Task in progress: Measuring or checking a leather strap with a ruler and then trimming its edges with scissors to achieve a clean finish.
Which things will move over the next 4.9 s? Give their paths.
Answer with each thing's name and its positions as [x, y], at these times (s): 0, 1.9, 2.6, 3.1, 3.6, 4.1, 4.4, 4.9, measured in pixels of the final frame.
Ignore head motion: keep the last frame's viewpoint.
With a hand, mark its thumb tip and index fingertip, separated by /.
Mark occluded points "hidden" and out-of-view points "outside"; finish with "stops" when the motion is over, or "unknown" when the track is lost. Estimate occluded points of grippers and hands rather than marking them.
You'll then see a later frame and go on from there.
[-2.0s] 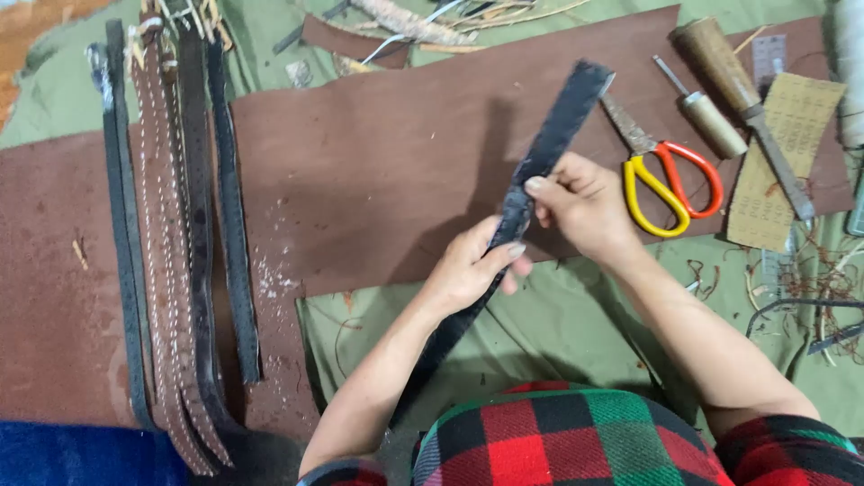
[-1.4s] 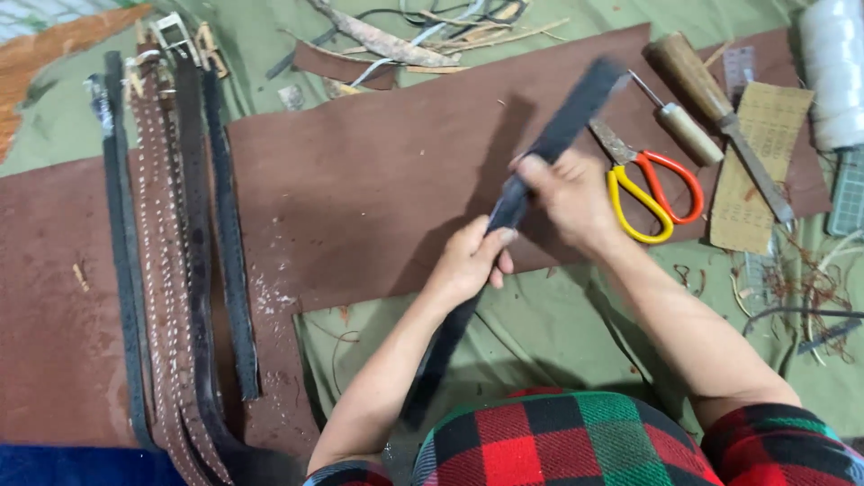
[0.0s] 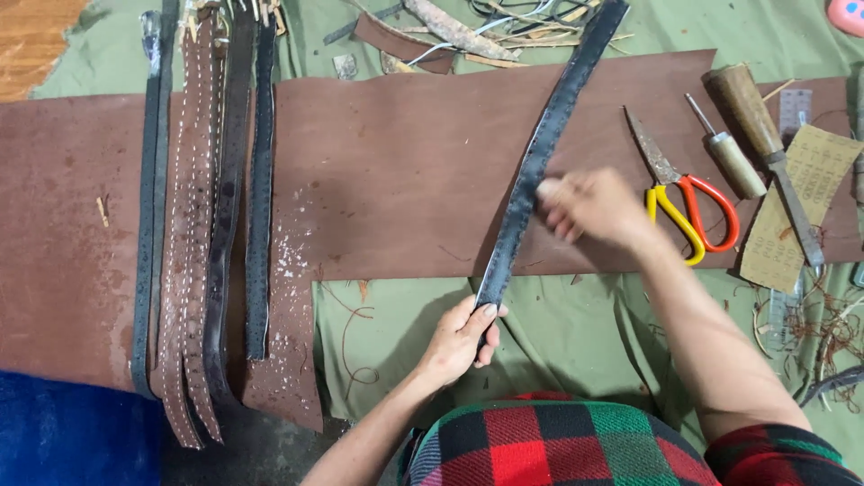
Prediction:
black leather strap: [532, 173] [505, 197] [529, 179] [522, 173] [539, 157] [517, 175] [518, 171] [546, 154]
left hand: [491, 305]/[502, 314] [492, 190]/[480, 230] [541, 172]/[546, 165] [511, 207]/[506, 215] [458, 274]/[454, 289] [462, 274]/[458, 285] [462, 267]/[460, 285] [458, 293]/[453, 302]
right hand: [546, 187]/[549, 207] [850, 166]/outside [543, 131]/[541, 124] [550, 117]/[551, 117] [566, 103]/[564, 102] [562, 106]/[564, 102] [544, 123]/[563, 87] [561, 105]/[571, 87]

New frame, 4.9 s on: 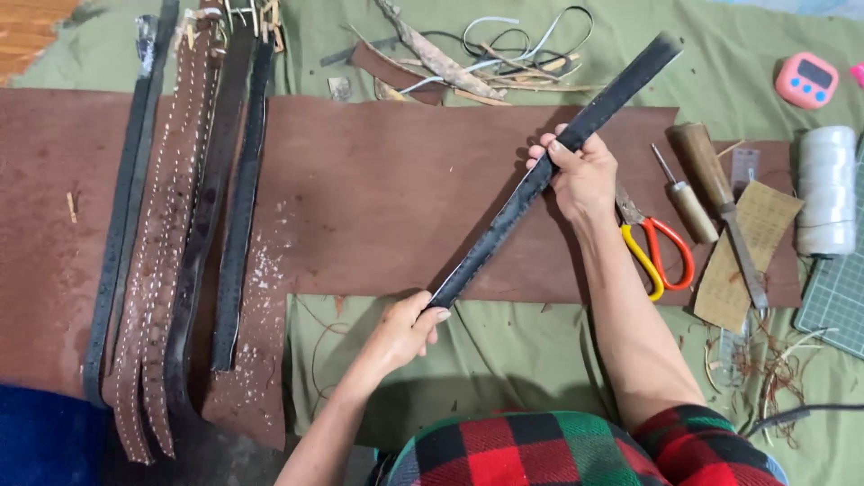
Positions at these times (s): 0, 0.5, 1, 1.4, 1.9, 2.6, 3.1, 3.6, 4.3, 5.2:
black leather strap: [533, 185] [535, 159] [593, 152] [598, 149] [585, 147] [549, 174] [569, 176] [591, 168] [526, 104] [506, 92]
left hand: [442, 312]/[436, 320] [402, 232]/[399, 237] [437, 195]/[439, 188] [456, 209]/[455, 201] [468, 190]/[457, 182] [444, 188]/[455, 191] [372, 215]/[475, 219] [524, 270]/[521, 265] [512, 215]/[516, 196] [497, 215]/[506, 196]
right hand: [548, 141]/[559, 125] [606, 123]/[606, 122] [601, 135]/[583, 140] [506, 177]/[503, 183] [543, 154]/[534, 147] [558, 172]/[545, 166] [584, 170]/[566, 165] [577, 194]/[545, 170] [522, 234]/[519, 222] [528, 248]/[504, 229]

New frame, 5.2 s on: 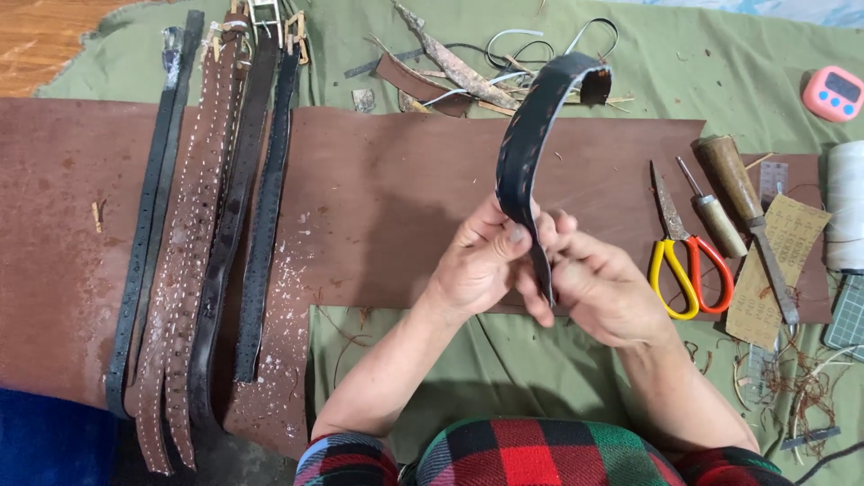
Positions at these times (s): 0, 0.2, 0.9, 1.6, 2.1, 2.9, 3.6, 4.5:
black leather strap: [540, 108] [565, 112] [540, 104] [527, 200] [540, 217] [532, 233] [524, 228] [539, 177]
scissors with yellow and red handles: [679, 243] [679, 243] [679, 243] [679, 243] [679, 243] [679, 243] [692, 248] [654, 157]
left hand: [530, 232]/[539, 212] [533, 228]/[537, 179] [524, 224]/[508, 172] [527, 211]/[507, 179] [607, 308]/[611, 305] [531, 177]/[528, 174] [520, 160]/[512, 135] [502, 77]/[503, 78]
right hand: [560, 264]/[536, 245] [559, 272]/[565, 251] [580, 284]/[586, 267] [622, 211]/[617, 204] [607, 175]/[598, 178] [666, 238]/[660, 229] [678, 282]/[695, 241] [560, 229]/[600, 157]

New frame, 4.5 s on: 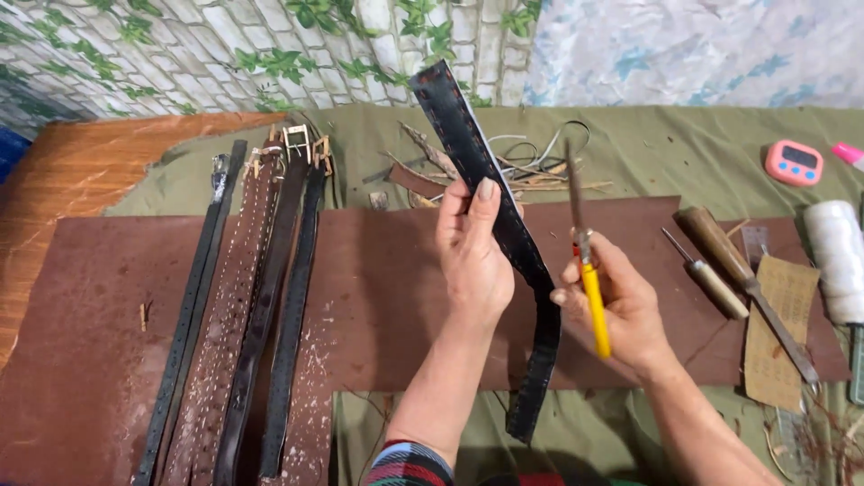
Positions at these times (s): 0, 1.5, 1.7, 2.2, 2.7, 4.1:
black leather strap: [527, 259] [530, 259] [532, 259] [530, 258] [534, 261] [543, 264]
scissors with yellow and red handles: [585, 257] [551, 245] [554, 245] [554, 244] [560, 244] [582, 248]
left hand: [486, 184]/[487, 184] [495, 196]/[498, 189] [494, 196]/[498, 191] [495, 194]/[498, 189] [503, 194]/[507, 193] [514, 200]/[520, 204]
right hand: [557, 301]/[581, 236] [524, 299]/[558, 240] [526, 297]/[557, 241] [525, 290]/[555, 241] [524, 290]/[557, 236] [528, 295]/[570, 235]

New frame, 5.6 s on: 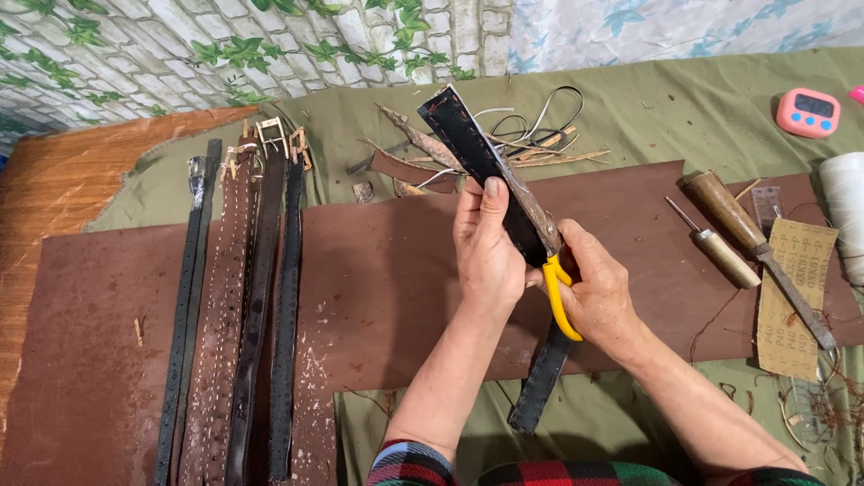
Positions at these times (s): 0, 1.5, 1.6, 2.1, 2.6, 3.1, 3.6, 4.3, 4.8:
left hand: [491, 177]/[497, 189] [486, 172]/[493, 175] [490, 177]/[494, 179] [480, 181]/[487, 180] [495, 182]/[501, 185] [490, 184]/[496, 188] [507, 181]/[514, 190] [508, 183]/[512, 197] [506, 176]/[510, 189]

